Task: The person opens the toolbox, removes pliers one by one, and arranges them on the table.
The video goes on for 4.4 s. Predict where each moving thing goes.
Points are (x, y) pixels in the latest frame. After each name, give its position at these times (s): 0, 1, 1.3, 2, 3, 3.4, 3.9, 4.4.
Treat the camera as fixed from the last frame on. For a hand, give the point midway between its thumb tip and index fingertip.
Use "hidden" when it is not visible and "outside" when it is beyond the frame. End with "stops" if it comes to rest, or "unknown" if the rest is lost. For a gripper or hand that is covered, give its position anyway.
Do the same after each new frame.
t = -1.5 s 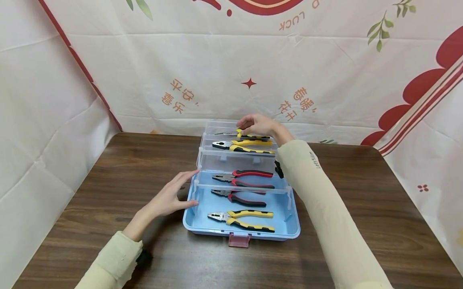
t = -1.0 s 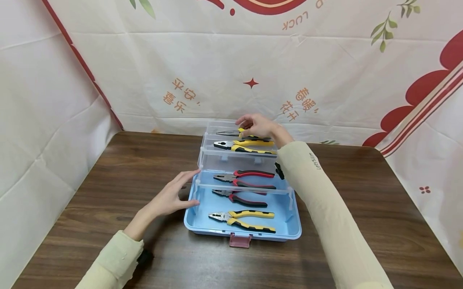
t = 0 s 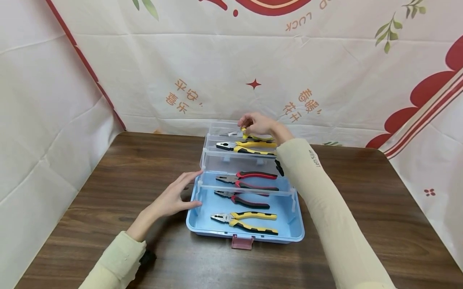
yellow and black needle-nose pliers: (246, 134) (249, 132) (252, 126) (270, 124) (318, 153) (326, 173) (321, 193) (311, 202)
right hand: (249, 130) (251, 132) (254, 125) (273, 120) (322, 145) (329, 166) (325, 185) (317, 194)

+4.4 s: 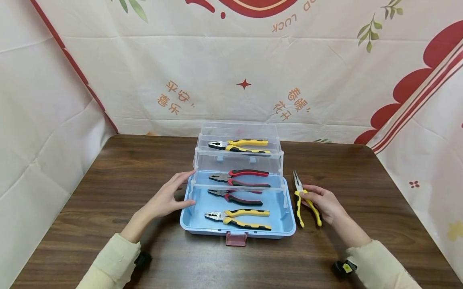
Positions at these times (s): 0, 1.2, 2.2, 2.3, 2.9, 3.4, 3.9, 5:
right hand: (308, 190) (311, 195) (315, 190) (317, 188) (326, 168) (312, 153) (292, 149) (257, 133)

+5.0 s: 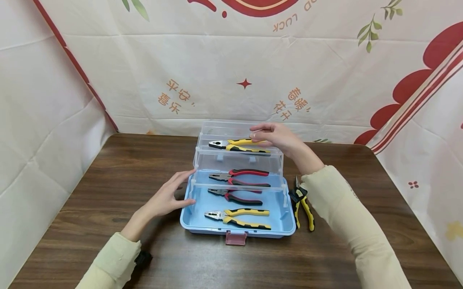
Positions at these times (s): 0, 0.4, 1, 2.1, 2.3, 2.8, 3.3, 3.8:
right hand: (258, 132) (249, 129) (239, 132) (235, 138) (235, 138) (236, 137) (239, 143) (239, 145)

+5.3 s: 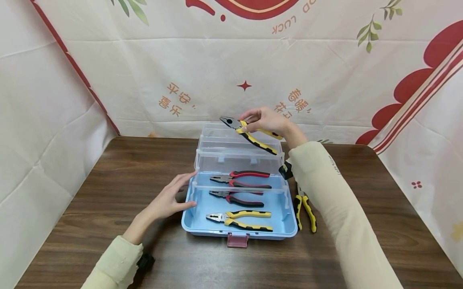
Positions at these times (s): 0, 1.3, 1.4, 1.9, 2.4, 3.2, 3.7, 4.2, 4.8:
yellow and black combination pliers: (247, 128) (292, 128) (295, 130) (310, 139) (319, 151) (326, 176) (326, 192) (323, 199) (320, 200)
right hand: (248, 125) (294, 119) (297, 122) (314, 129) (323, 143) (331, 170) (330, 184) (327, 191) (326, 192)

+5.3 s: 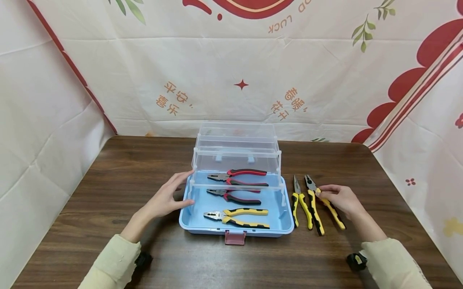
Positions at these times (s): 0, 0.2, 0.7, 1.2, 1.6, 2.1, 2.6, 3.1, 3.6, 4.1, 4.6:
yellow and black combination pliers: (317, 197) (318, 198) (318, 229) stops
right hand: (325, 191) (325, 191) (329, 189) (328, 162) (299, 146) (262, 145) (238, 158) (231, 164) (230, 168) (231, 172) (236, 176)

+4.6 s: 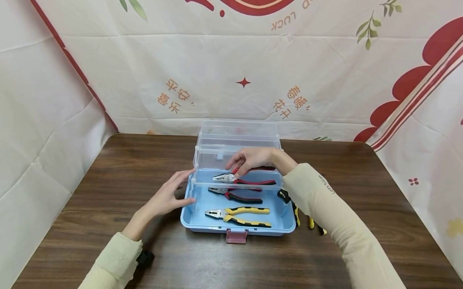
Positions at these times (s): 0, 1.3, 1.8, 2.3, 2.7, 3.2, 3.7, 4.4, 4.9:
red and black combination pliers: (239, 177) (240, 176) (240, 172) (246, 163) (253, 158) (270, 153) (289, 151) (315, 154) (331, 162)
right hand: (238, 174) (236, 178) (236, 173) (242, 164) (250, 157) (266, 151) (286, 147) (313, 148) (329, 155)

